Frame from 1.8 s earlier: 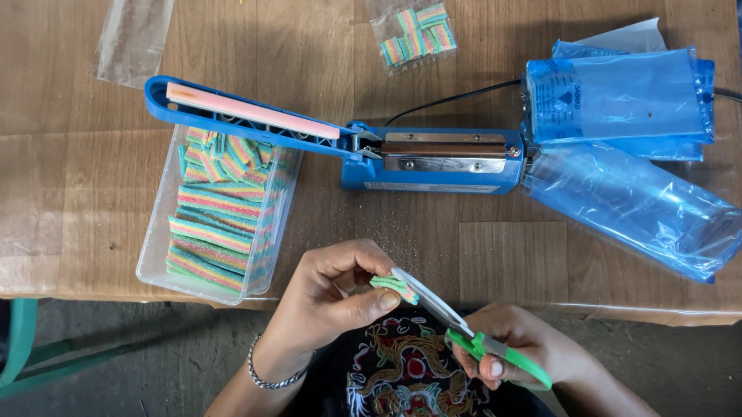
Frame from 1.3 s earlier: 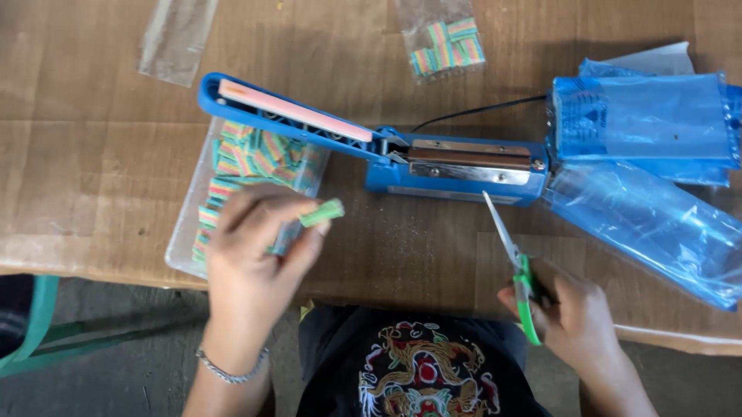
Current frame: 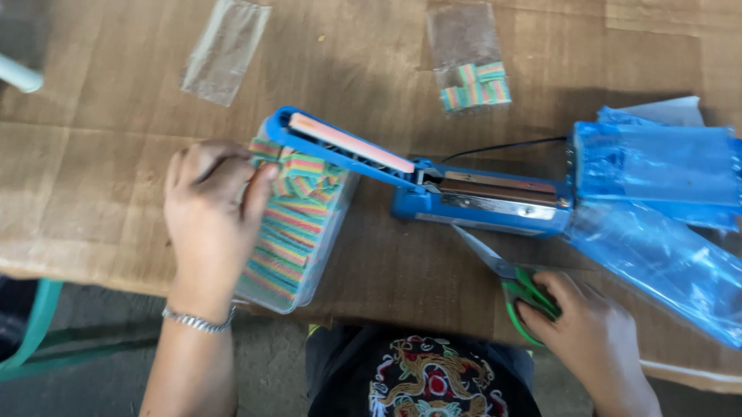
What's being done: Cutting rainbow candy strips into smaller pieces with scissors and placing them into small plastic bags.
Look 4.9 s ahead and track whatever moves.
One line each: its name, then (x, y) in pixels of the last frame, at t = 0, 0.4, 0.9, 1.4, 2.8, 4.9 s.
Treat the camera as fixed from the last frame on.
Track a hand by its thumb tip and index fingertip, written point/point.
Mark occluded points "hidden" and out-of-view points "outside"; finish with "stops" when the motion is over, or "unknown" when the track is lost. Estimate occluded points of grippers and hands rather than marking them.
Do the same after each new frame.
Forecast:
green-handled scissors: (512, 278) (523, 305) stops
long blue plastic pack of bags: (661, 269) (661, 269) (661, 269) (661, 269) (630, 301) (612, 292)
left hand: (272, 163)/(254, 176) (390, 251)/(371, 256) (464, 248)/(477, 228) (399, 263)/(411, 265) (575, 317)/(593, 286) (534, 291)/(529, 282)
right hand: (526, 307)/(538, 282) (531, 284)/(529, 282) (605, 260)/(608, 253) (532, 269)/(534, 262) (626, 337)/(617, 349) outside

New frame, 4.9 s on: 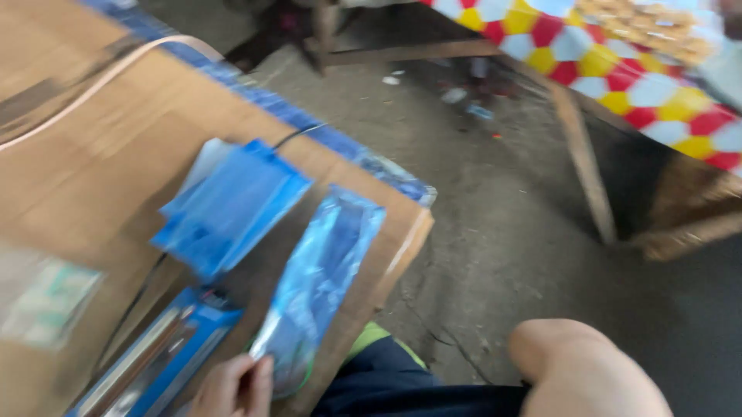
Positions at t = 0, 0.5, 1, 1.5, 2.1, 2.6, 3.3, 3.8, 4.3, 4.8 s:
long blue plastic pack of bags: (319, 278) (314, 282) (309, 286) (304, 250) (331, 230) (325, 232) stops
small clear plastic bag: hidden hidden hidden hidden (159, 390) (167, 381) outside outside outside outside

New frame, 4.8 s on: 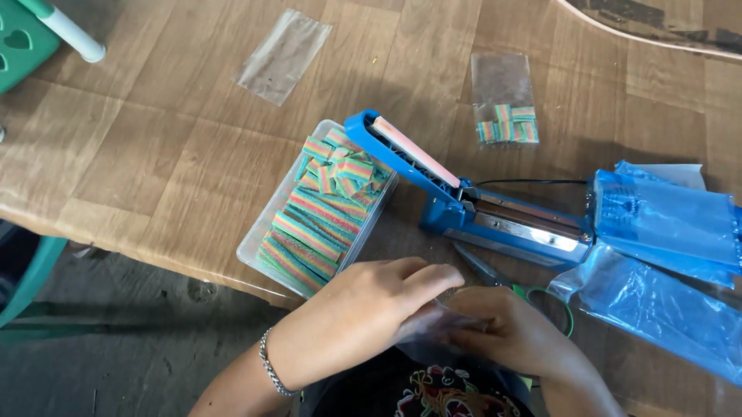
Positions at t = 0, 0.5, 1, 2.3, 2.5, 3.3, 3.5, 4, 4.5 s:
small clear plastic bag: (431, 322) (459, 275) (478, 277) (491, 282) (490, 281) (488, 285) (486, 286) (492, 284) (485, 286)
left hand: (445, 310)/(448, 291) (320, 187)/(319, 158) (308, 196)/(302, 184) (350, 183)/(356, 168) (348, 184)/(342, 183) (344, 185)/(348, 163) (344, 189)/(350, 171) (331, 184)/(337, 169) (330, 169)/(340, 136)
right hand: (442, 336)/(423, 318) (451, 301)/(452, 290) (456, 302)/(457, 292) (475, 302)/(470, 293) (474, 301)/(469, 294) (474, 307)/(469, 298) stops

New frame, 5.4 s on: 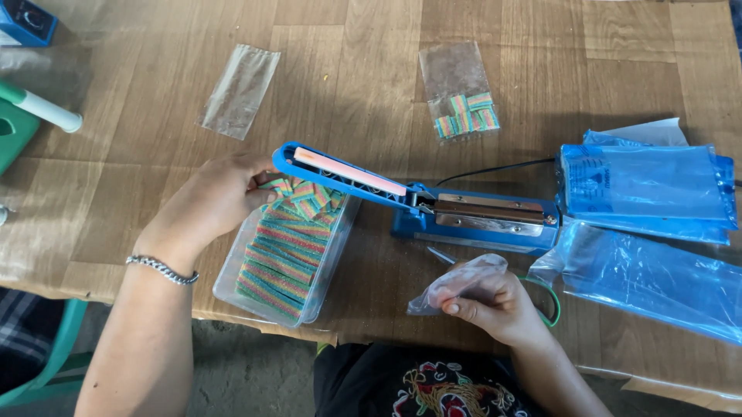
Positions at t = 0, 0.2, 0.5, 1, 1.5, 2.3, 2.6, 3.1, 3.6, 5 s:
small clear plastic bag: (458, 284) (445, 282) (419, 278) (426, 263) (414, 269) (419, 274) (427, 273) (415, 274) (427, 273) (421, 247)
bunch of rainbow candy pieces: (274, 186) (273, 192) (323, 253) (298, 231) (331, 249) (389, 271) (405, 267) (399, 263) (411, 270) (427, 290)
left hand: (275, 193)/(286, 179) (270, 203)/(276, 190) (310, 265)/(317, 245) (285, 245)/(298, 214) (314, 260)/(325, 227) (375, 279)/(372, 276) (389, 275)/(390, 266) (388, 258)/(386, 260) (399, 266)/(390, 267) (407, 303)/(375, 290)
right hand: (443, 305)/(435, 300) (437, 307)/(429, 299) (421, 294)/(418, 284) (428, 285)/(428, 276) (419, 286)/(416, 278) (419, 292)/(425, 283) (418, 291)/(429, 276) (416, 294)/(426, 281) (417, 298)/(418, 285) (479, 294)/(402, 252)

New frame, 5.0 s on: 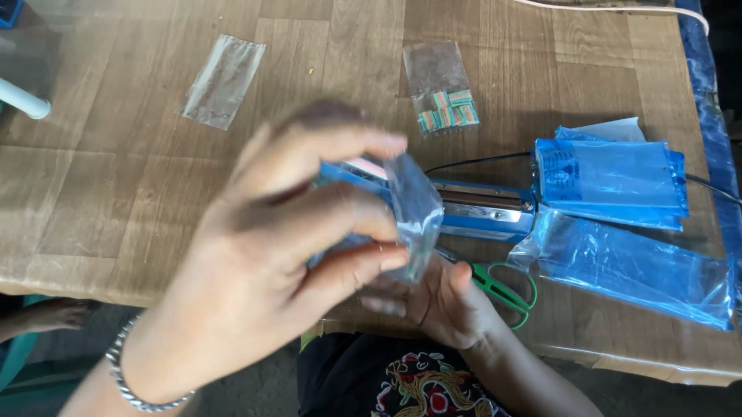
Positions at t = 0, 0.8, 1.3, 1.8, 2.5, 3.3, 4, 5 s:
bunch of rainbow candy pieces: (417, 257) hidden hidden hidden (436, 258) stops
left hand: (404, 251)/(374, 239) (266, 180)/(282, 166) (276, 186)/(279, 176) (279, 194)/(268, 181) (284, 194)/(288, 171) (273, 203)/(272, 188) (282, 213)/(306, 189) (274, 216)/(291, 196)
right hand: (464, 266)/(389, 233) (469, 250)/(429, 240) (472, 250)/(434, 238) (475, 250)/(437, 236) (485, 240)/(437, 232) (493, 238)/(433, 230) stops

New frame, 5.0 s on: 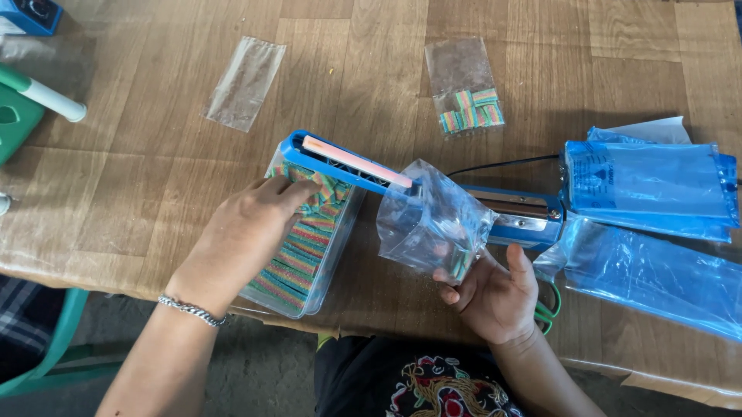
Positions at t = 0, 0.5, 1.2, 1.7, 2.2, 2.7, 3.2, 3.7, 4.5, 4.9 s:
small clear plastic bag: (435, 221) (432, 221) (431, 222) (426, 233) (434, 234) (473, 236) (472, 238) (473, 240) (468, 237) (468, 243)
bunch of rainbow candy pieces: (460, 265) (460, 263) (459, 265) (455, 268) (460, 269) (464, 256) (479, 254) (474, 268) stops
bunch of rainbow candy pieces: hidden (301, 204) (300, 203) (314, 226) (412, 228) (462, 241) (475, 245) (479, 248) (470, 246) (473, 250)
left hand: (293, 217)/(310, 198) (296, 218)/(304, 199) (292, 217)/(305, 193) (313, 239)/(298, 226) (410, 246)/(397, 230) (486, 231)/(493, 209) (448, 271)/(436, 256) (292, 209)/(291, 217) (296, 186)/(297, 176) (297, 198)/(282, 195)
right hand: (518, 245)/(455, 235) (518, 246)/(457, 234) (516, 246)/(456, 234) (508, 253)/(452, 239) (500, 263)/(455, 241) (493, 262)/(459, 244) (481, 279)/(460, 247) (484, 279)/(473, 256) (483, 272)/(469, 250) (483, 273)/(466, 251)

